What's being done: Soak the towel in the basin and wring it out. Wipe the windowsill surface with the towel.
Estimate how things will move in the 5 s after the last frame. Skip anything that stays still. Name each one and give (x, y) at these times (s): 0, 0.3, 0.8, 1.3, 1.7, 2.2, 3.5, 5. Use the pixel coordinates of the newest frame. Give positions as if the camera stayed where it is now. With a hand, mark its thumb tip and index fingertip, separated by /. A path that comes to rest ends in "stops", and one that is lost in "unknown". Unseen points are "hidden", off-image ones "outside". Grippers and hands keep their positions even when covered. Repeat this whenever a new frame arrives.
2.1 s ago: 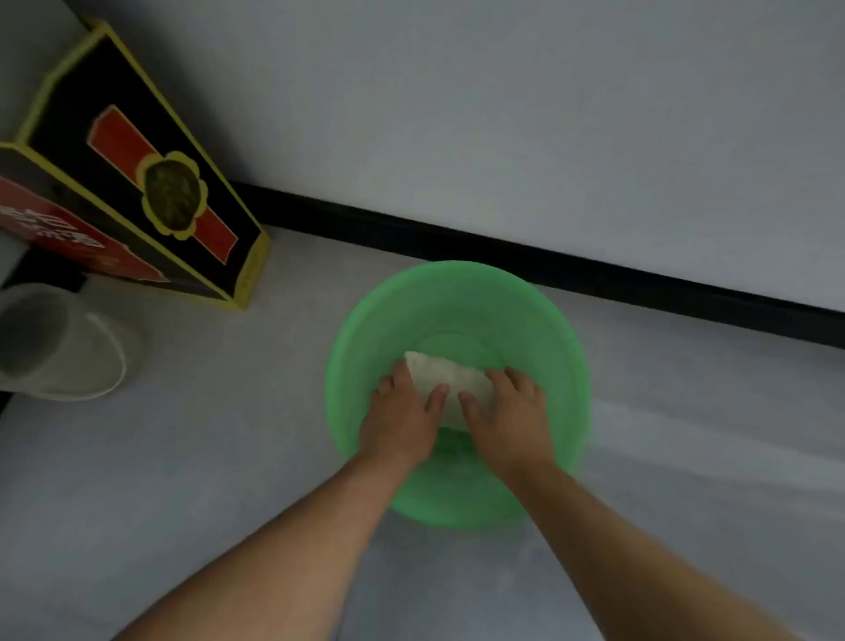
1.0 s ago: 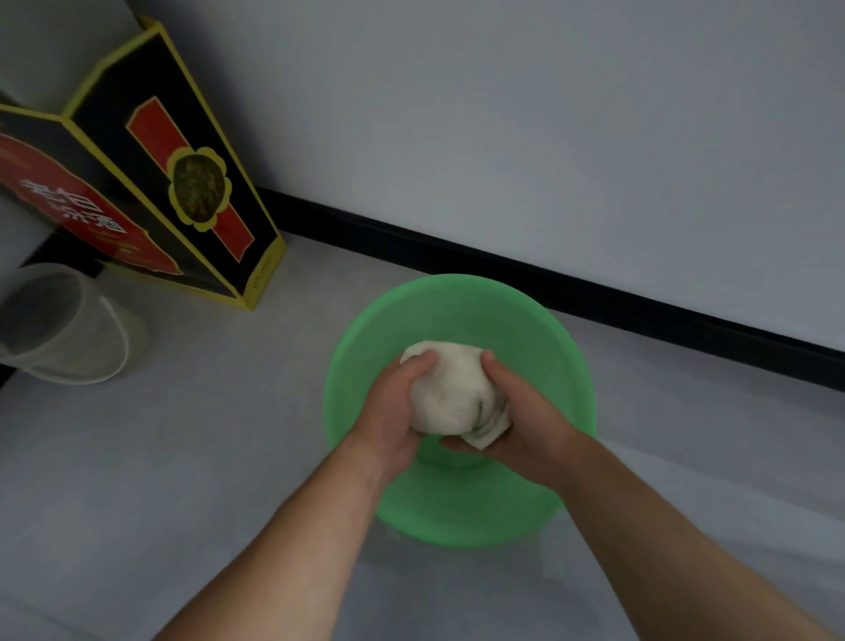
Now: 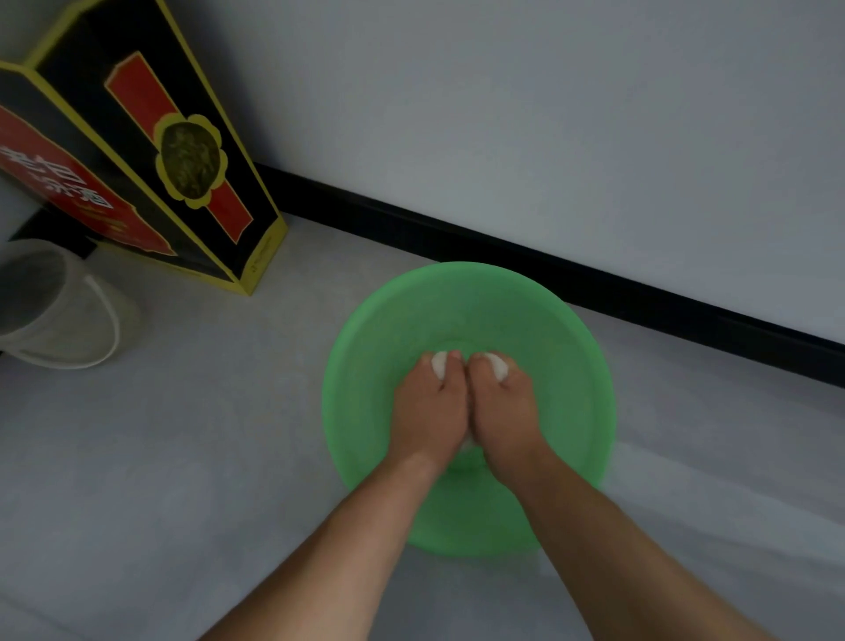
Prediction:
small white towel: (469, 381) (462, 368) (466, 388) (460, 367) (447, 300) hidden hidden hidden
left hand: (451, 351)/(461, 376) (452, 332)/(442, 318) (452, 352)/(452, 386) (456, 345)/(421, 329) (429, 286)/(404, 250) unknown
right hand: (469, 360)/(465, 380) (470, 349)/(469, 334) (470, 355)/(472, 384) (471, 355)/(482, 335) (476, 279)/(486, 240) unknown

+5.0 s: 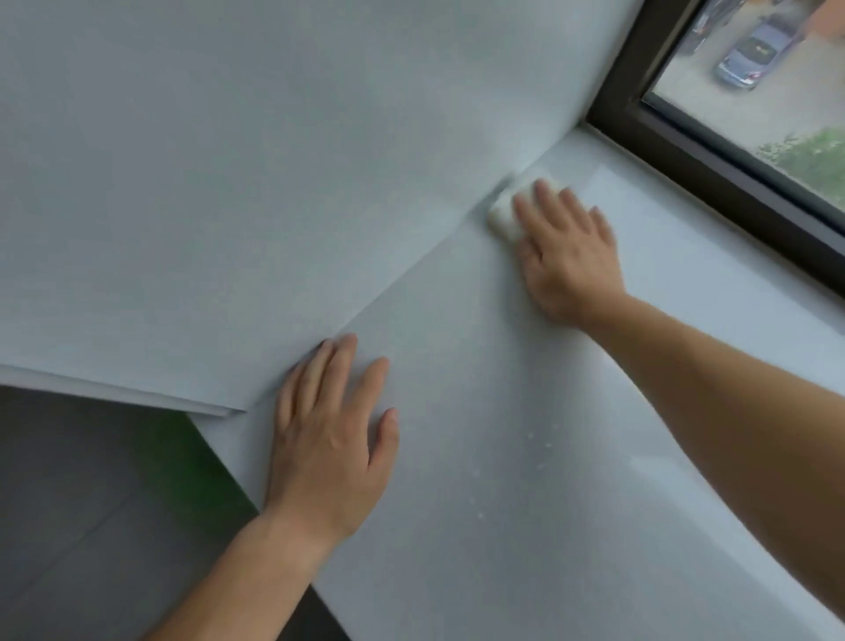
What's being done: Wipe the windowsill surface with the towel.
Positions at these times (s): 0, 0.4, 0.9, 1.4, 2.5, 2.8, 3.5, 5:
small white towel: (533, 221) (502, 230) (419, 319) (346, 387) (413, 425) (524, 396) (680, 268) (623, 423)
left hand: (384, 414)/(374, 365) (353, 444)/(337, 392) (350, 507)/(316, 444) (361, 545)/(284, 504) (405, 604)/(315, 553) (453, 450)/(424, 387) (528, 361)/(520, 307) (478, 378)/(490, 319)
right hand: (520, 234)/(519, 194) (486, 253)/(487, 211) (401, 350)/(393, 298) (348, 421)/(321, 375) (427, 460)/(384, 428) (523, 441)/(494, 396) (644, 274)/(657, 237) (577, 424)/(611, 380)

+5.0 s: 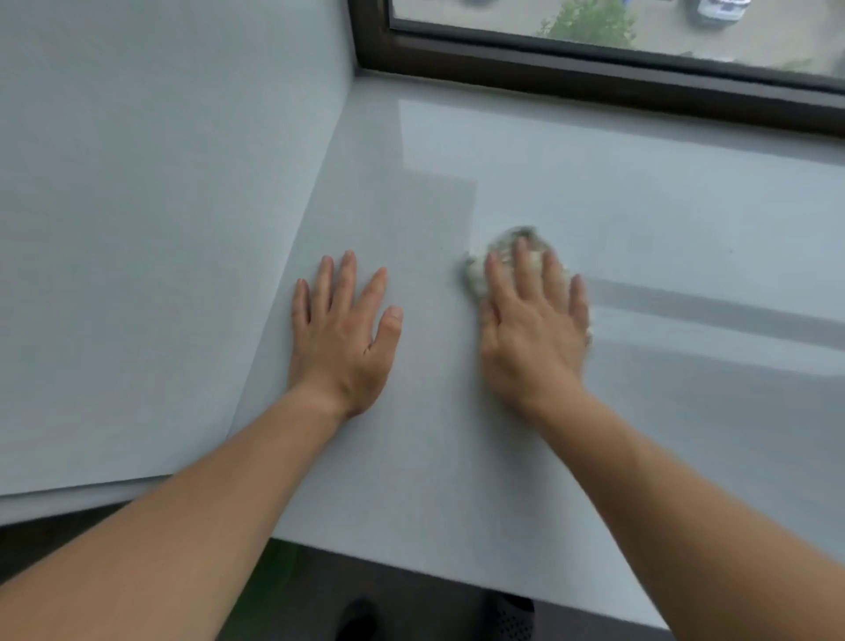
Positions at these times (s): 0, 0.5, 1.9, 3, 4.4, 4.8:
small white towel: (520, 276) (408, 444) (662, 384) (593, 221) (744, 158) (715, 203)
left hand: (393, 311)/(378, 264) (321, 414)/(328, 365) (458, 402)/(448, 343) (509, 302)/(485, 270) (529, 253)/(502, 206) (533, 247)/(511, 207)
right hand: (490, 300)/(494, 252) (377, 503)/(372, 434) (628, 398)/(640, 350) (592, 248)/(574, 210) (719, 164)/(730, 137) (690, 213)/(699, 177)

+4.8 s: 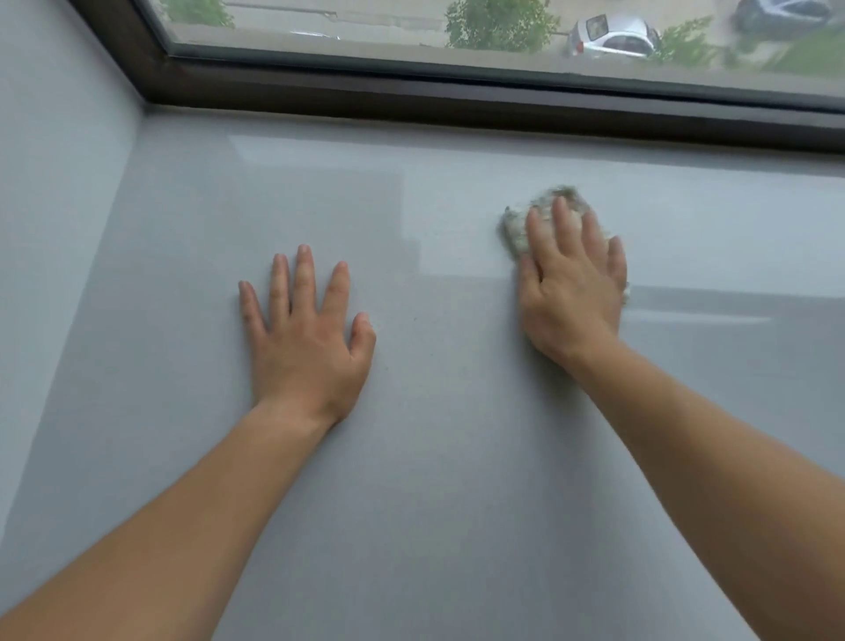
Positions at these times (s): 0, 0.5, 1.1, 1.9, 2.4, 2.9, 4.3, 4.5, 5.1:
small white towel: (554, 238) (547, 313) (633, 326) (589, 481) (629, 555) (741, 568) (663, 337) (693, 265) (615, 186)
left hand: (359, 316)/(338, 264) (462, 402)/(433, 339) (461, 398)/(436, 336) (455, 529)/(436, 443) (464, 536)/(454, 455) (477, 528)/(456, 453) (586, 321)/(551, 281) (575, 298)/(540, 252) (579, 266)/(541, 234)
right hand: (529, 253)/(538, 209) (523, 356)/(510, 303) (607, 349)/(603, 301) (566, 529)/(556, 457) (590, 595)/(589, 519) (701, 599)/(706, 519) (644, 378)/(629, 322) (678, 294)/(665, 248) (592, 216)/(587, 174)

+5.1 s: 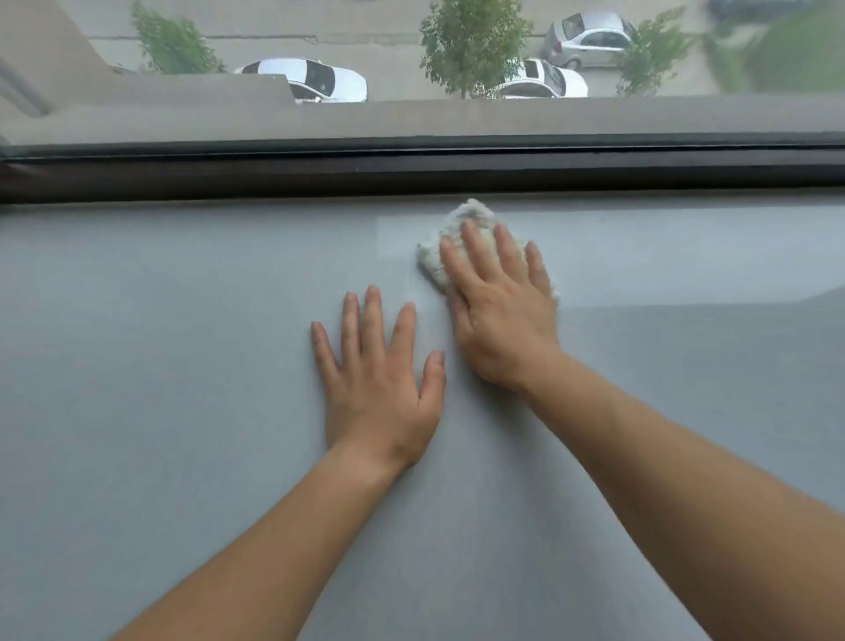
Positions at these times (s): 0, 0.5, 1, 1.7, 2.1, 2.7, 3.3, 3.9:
small white towel: (477, 251) (664, 227) (647, 269) (702, 304) (712, 354) (672, 574) outside outside
left hand: (432, 349)/(404, 308) (437, 349)/(409, 304) (561, 471)/(530, 407) (570, 474)/(531, 403) (577, 472)/(536, 400) (566, 612)/(525, 544) outside/(513, 611) outside/(612, 602)
right hand: (454, 286)/(451, 239) (635, 240)/(652, 204) (624, 295)/(622, 248) (683, 335)/(672, 285) (694, 393)/(676, 336) (648, 627)/(633, 548) outside outside

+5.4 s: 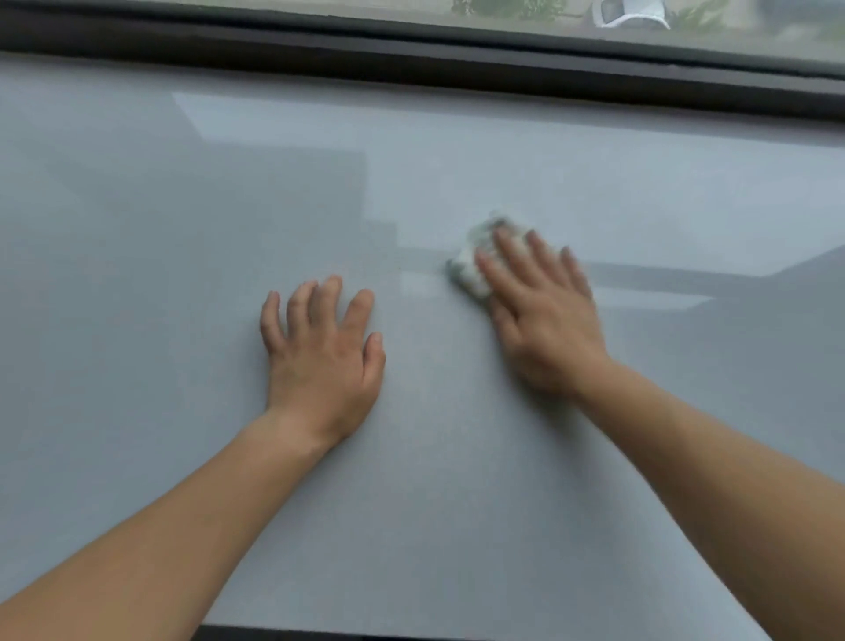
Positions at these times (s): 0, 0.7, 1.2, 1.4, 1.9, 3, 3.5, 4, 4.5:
small white towel: (504, 263) (462, 174) (516, 122) (603, 121) (606, 149) (641, 243) (637, 318) (603, 450) (583, 565)
left hand: (370, 339)/(358, 299) (414, 250)/(396, 201) (414, 251)/(396, 201) (414, 252)/(396, 202) (458, 289)/(437, 248) (486, 317)/(449, 264) (479, 337)/(463, 310) (470, 482)/(445, 412) (473, 485)/(443, 415)
right hand: (492, 297)/(482, 253) (450, 203)/(444, 161) (504, 146)/(500, 112) (589, 136)/(589, 107) (581, 172)/(588, 134) (621, 279)/(616, 231) (603, 349)/(608, 295) (574, 497)/(575, 429) (558, 620)/(548, 548)

